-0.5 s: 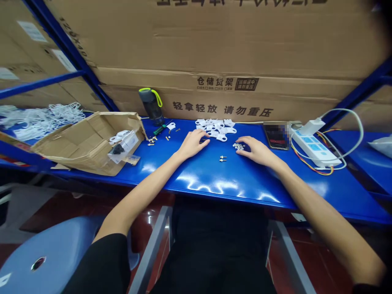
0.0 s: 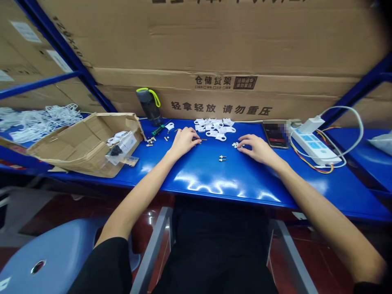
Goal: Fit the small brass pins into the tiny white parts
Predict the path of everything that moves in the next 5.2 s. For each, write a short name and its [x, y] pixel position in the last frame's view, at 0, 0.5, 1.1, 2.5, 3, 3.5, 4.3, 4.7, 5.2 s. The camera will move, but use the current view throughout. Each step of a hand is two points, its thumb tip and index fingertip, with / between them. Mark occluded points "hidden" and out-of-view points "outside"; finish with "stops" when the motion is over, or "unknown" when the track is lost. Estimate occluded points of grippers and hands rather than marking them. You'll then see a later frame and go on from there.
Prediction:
small brass pin: [201, 140] [194, 137] [204, 140] [222, 149] [220, 154] [226, 144] stops
tiny white part: hidden [238, 144] [234, 145] [225, 149] [228, 146] stops
left hand: [201, 140]/[200, 141] [195, 134]/[194, 137] [204, 139]/[203, 141] [222, 149]/[220, 149] [219, 153]/[219, 153] [227, 143]/[225, 145] [226, 147]/[228, 147] [224, 148]/[227, 148] [225, 146]/[228, 143]
right hand: [238, 148]/[237, 150] [238, 145]/[237, 146] [236, 146]/[234, 147] [227, 151]/[224, 150] [231, 147]/[229, 148] [230, 146]/[227, 146] [232, 144]/[231, 143] stops

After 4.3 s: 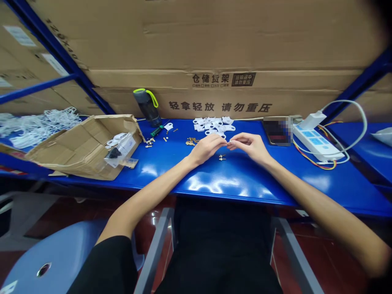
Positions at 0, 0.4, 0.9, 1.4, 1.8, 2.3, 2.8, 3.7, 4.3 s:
left hand: [226, 146]/[228, 145] [224, 147]/[227, 147] [225, 145]/[228, 142] [224, 140]/[226, 138] [227, 142]/[227, 138] [228, 144]/[229, 141] stops

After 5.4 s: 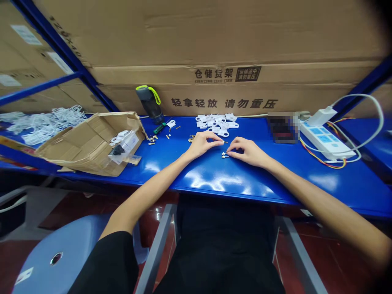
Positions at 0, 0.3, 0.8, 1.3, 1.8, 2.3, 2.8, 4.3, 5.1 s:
small brass pin: [226, 142] [226, 143] [226, 147] stops
tiny white part: hidden hidden hidden hidden hidden hidden [237, 141] [228, 146] [230, 143]
left hand: [224, 143]/[223, 143] [224, 144]/[224, 144] [227, 149]/[226, 148] [222, 151]/[223, 149] [214, 138]/[218, 134] [214, 141]/[216, 137] [205, 138]/[201, 137] [225, 143]/[225, 146] [226, 144]/[226, 142]
right hand: [228, 153]/[226, 154] [229, 151]/[227, 153] [230, 148]/[229, 149] [228, 150]/[227, 152] [236, 144]/[232, 134] [233, 147]/[232, 135] [240, 143]/[238, 144] [229, 148]/[226, 149] [233, 145]/[230, 147]

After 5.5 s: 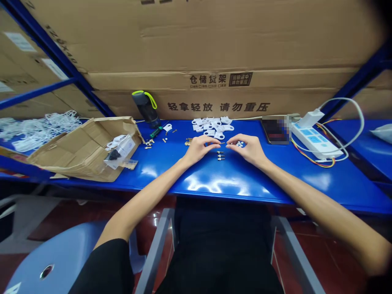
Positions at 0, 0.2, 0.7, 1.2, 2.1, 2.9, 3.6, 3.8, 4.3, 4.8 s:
tiny white part: [226, 146] [226, 146] [226, 147] [225, 147] [225, 143] [222, 148] [223, 149] [222, 148] [219, 150] [218, 149]
right hand: [228, 146]/[228, 145] [227, 147]/[227, 141] [227, 147]/[227, 146] [227, 147]/[229, 147] [228, 145]/[228, 143] [225, 149]/[223, 150] stops

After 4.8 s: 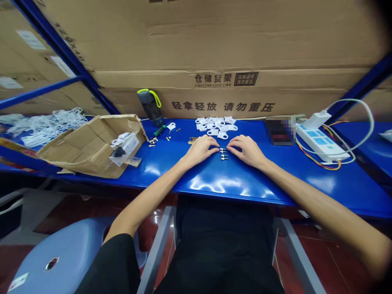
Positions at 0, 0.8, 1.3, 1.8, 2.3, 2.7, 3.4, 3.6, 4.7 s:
brass pin with white part fitted: [224, 158] [224, 158] [224, 158] [224, 158] [224, 158] [224, 158] [189, 154] [181, 153] [181, 153]
left hand: [219, 149]/[220, 148] [213, 167]/[215, 156] [213, 167]/[215, 157] [214, 167]/[215, 157] [212, 166]/[213, 159] [208, 135]/[209, 136] [186, 120]/[186, 115] [189, 122]/[191, 119] [226, 141]/[226, 140]
right hand: [228, 148]/[226, 149] [233, 175]/[232, 157] [235, 175]/[231, 160] [235, 176]/[232, 161] [235, 176]/[232, 163] [232, 163]/[228, 148] [173, 164]/[176, 147] [179, 158]/[179, 142] [228, 140]/[227, 143]

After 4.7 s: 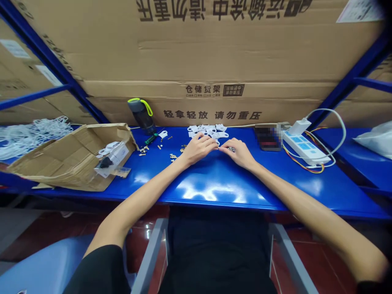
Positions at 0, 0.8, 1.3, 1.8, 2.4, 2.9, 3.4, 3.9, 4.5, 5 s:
tiny white part: hidden hidden hidden [233, 154] [223, 157] [222, 156] [222, 155] stops
right hand: [220, 147]/[219, 151] [218, 150]/[217, 151] [237, 152]/[234, 152] [234, 154]/[233, 154] [224, 159]/[223, 157] [223, 159]/[221, 156] [223, 156]/[221, 153] [223, 153]/[221, 149] stops

